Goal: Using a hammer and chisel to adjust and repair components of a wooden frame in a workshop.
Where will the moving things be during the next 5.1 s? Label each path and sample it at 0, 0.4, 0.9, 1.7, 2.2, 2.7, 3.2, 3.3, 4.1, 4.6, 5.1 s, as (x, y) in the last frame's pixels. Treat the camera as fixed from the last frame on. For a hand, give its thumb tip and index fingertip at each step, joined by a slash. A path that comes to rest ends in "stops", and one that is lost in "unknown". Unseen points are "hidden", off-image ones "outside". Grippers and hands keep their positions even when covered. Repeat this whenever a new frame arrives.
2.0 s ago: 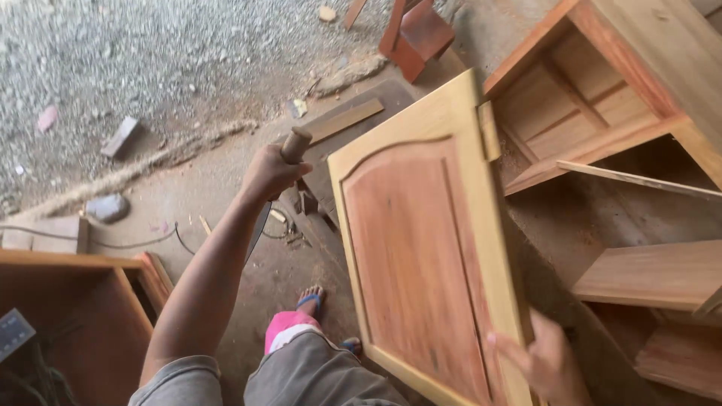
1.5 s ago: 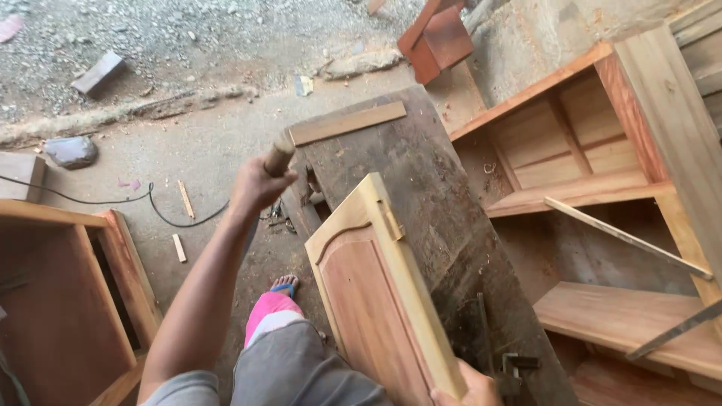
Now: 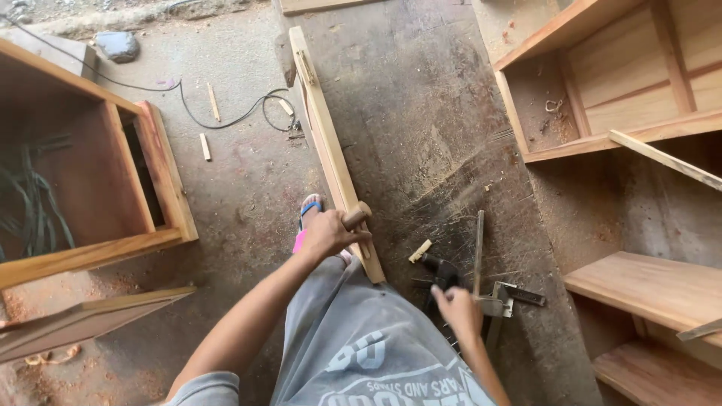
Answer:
wooden panel cabinet door: (331, 156) (367, 245) stops
wide chisel blade with wooden handle: (336, 226) (282, 207) (312, 241) (321, 256) (325, 238) (325, 242) (310, 231) (320, 215) (327, 231) (276, 223) (320, 256)
black claw hammer: (447, 293) (433, 281) (460, 290) (483, 282) (475, 277) (476, 276) (474, 276) (476, 277) (470, 278) (480, 277) (490, 275)
left hand: (369, 238)/(342, 234) (308, 198)/(289, 189) (336, 221)/(319, 221) (359, 236)/(339, 235) (363, 219)/(349, 228) (362, 226)/(348, 228) (343, 212)/(329, 211) (349, 210)/(321, 184) (357, 242)/(332, 240) (311, 224)/(292, 201) (346, 237)/(335, 240)
right hand: (434, 288)/(442, 299) (436, 322)/(445, 315) (449, 328)/(461, 301) (478, 326)/(501, 265) (486, 347)/(514, 272) (489, 343)/(512, 269) (487, 340)/(507, 267) (487, 341)/(506, 269) (475, 330)/(491, 267) (481, 330)/(499, 264) (495, 337)/(517, 267)

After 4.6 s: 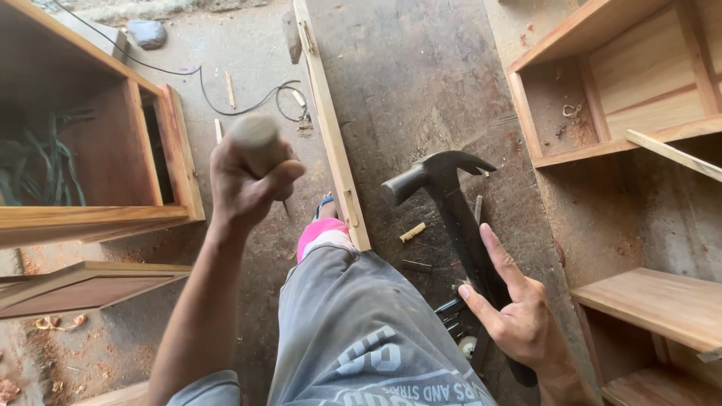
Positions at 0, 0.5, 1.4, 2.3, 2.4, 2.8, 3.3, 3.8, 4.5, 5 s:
wide chisel blade with wooden handle: (266, 164) (306, 200) (323, 198) (317, 195) (317, 187) (330, 187) (344, 188) (314, 158) (313, 142) (279, 227)
black claw hammer: (468, 246) (478, 241) (438, 216) (414, 235) (415, 233) (426, 206) (441, 204) (474, 225) (455, 223) (460, 232)
left hand: (298, 165)/(284, 147) (332, 183)/(322, 187) (365, 204)/(354, 192) (367, 195)/(352, 191) (364, 188)/(348, 179) (368, 175)/(355, 165) (372, 197)/(376, 180) (345, 154)/(334, 145) (338, 134)/(333, 134) (324, 229)/(350, 202)
right hand: (466, 291)/(484, 225) (479, 297)/(501, 225) (476, 309)/(486, 226) (448, 305)/(440, 229) (450, 304)/(436, 223) (460, 291)/(464, 204) (456, 274)/(457, 194) (475, 279)/(491, 206) (463, 285)/(477, 211) (466, 284)/(481, 214)

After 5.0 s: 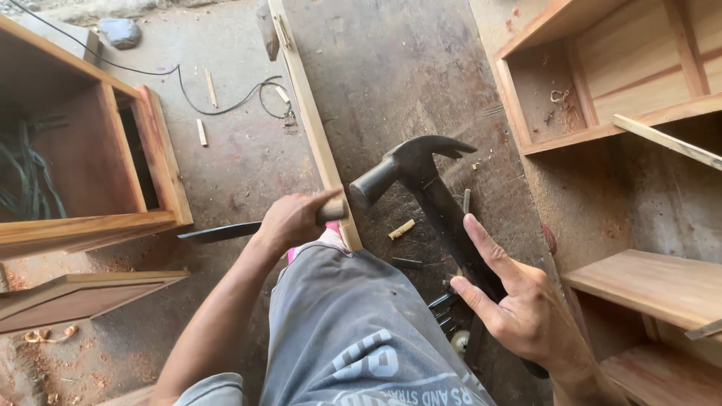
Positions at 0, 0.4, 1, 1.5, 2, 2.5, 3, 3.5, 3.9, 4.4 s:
wide chisel blade with wooden handle: (269, 226) (270, 173) (276, 175) (278, 184) (281, 188) (286, 170) (294, 146) (245, 180) (198, 89) (283, 55)
black claw hammer: (453, 231) (449, 225) (451, 224) (449, 224) (450, 221) (416, 227) (445, 222) (461, 234) (434, 235) (424, 224)
left hand: (315, 225)/(340, 196) (287, 149)/(274, 146) (297, 155)/(284, 155) (305, 165)/(294, 167) (306, 170)/(292, 170) (374, 185)/(368, 174) (322, 152)/(291, 105) (269, 153)/(259, 160) (235, 75)/(214, 67) (303, 64)/(287, 62)
right hand: (461, 285)/(475, 212) (460, 284)/(474, 213) (461, 284)/(476, 211) (460, 285)/(474, 211) (462, 285)/(475, 211) (447, 289)/(443, 216) (470, 297)/(478, 219) (475, 310)/(484, 233) (428, 249)/(441, 206) (420, 245)/(431, 203)

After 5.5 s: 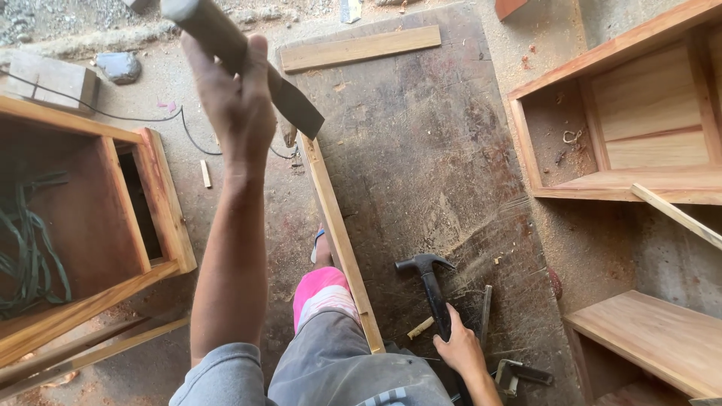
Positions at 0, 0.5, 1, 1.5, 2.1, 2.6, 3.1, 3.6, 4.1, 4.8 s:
wide chisel blade with wooden handle: (250, 70) (246, 88) (247, 101) (256, 110) (263, 84) (268, 109) (262, 116) (272, 90) (279, 89) (295, 132)
black claw hammer: (439, 310) (438, 313) (441, 313) (441, 313) (462, 258) (347, 141) (392, 143) (368, 120) (410, 118) (382, 149)
left hand: (256, 42)/(205, 11) (242, 56)/(241, 60) (251, 62)/(248, 73) (268, 79)/(268, 86) (286, 63)/(275, 65) (301, 85)/(298, 93) (273, 82)/(250, 69) (286, 64)/(283, 63) (299, 72)/(300, 59) (318, 115)/(312, 105)
right hand: (437, 337)/(452, 300) (439, 340)/(452, 304) (440, 340)/(454, 305) (440, 341)/(453, 306) (460, 300)/(472, 244) (396, 223)/(376, 136) (420, 252)/(418, 145) (386, 193)/(373, 91) (428, 214)/(427, 110) (422, 236)/(403, 153)

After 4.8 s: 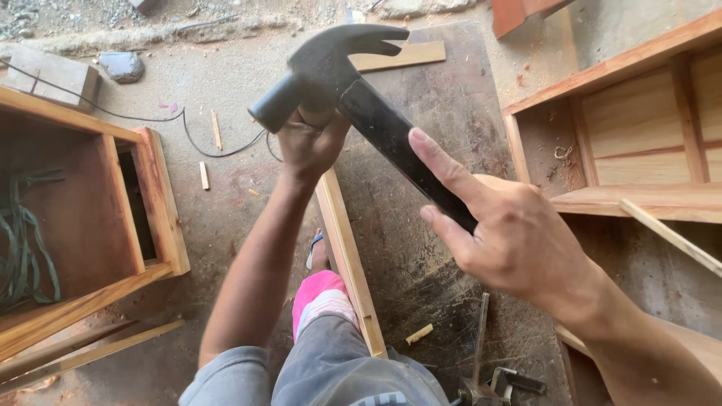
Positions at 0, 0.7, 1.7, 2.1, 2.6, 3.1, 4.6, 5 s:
wooden panel cabinet door: (341, 235) (341, 235) (341, 235) (341, 235) (341, 235) (341, 235) (378, 252) (379, 254)
wide chisel blade with wooden handle: (316, 116) (292, 91) (278, 80) (364, 233) (433, 348) (354, 318) (297, 186) (296, 190)
black claw hammer: (395, 141) (432, 123) (474, 222) (444, 306) (446, 319) stops
left hand: (339, 101)/(334, 91) (311, 86)/(314, 70) (292, 64)/(289, 52) (399, 290)/(421, 296) (338, 367)/(366, 378) (313, 246)/(330, 233) (325, 178)/(355, 166) (326, 178)/(354, 167)
right hand: (437, 219)/(424, 136) (450, 209)/(461, 106) (468, 253)/(491, 199) (433, 318)/(454, 298) (412, 348)/(417, 330) (337, 333)/(363, 317) (282, 175)/(310, 191) (280, 179)/(307, 195)

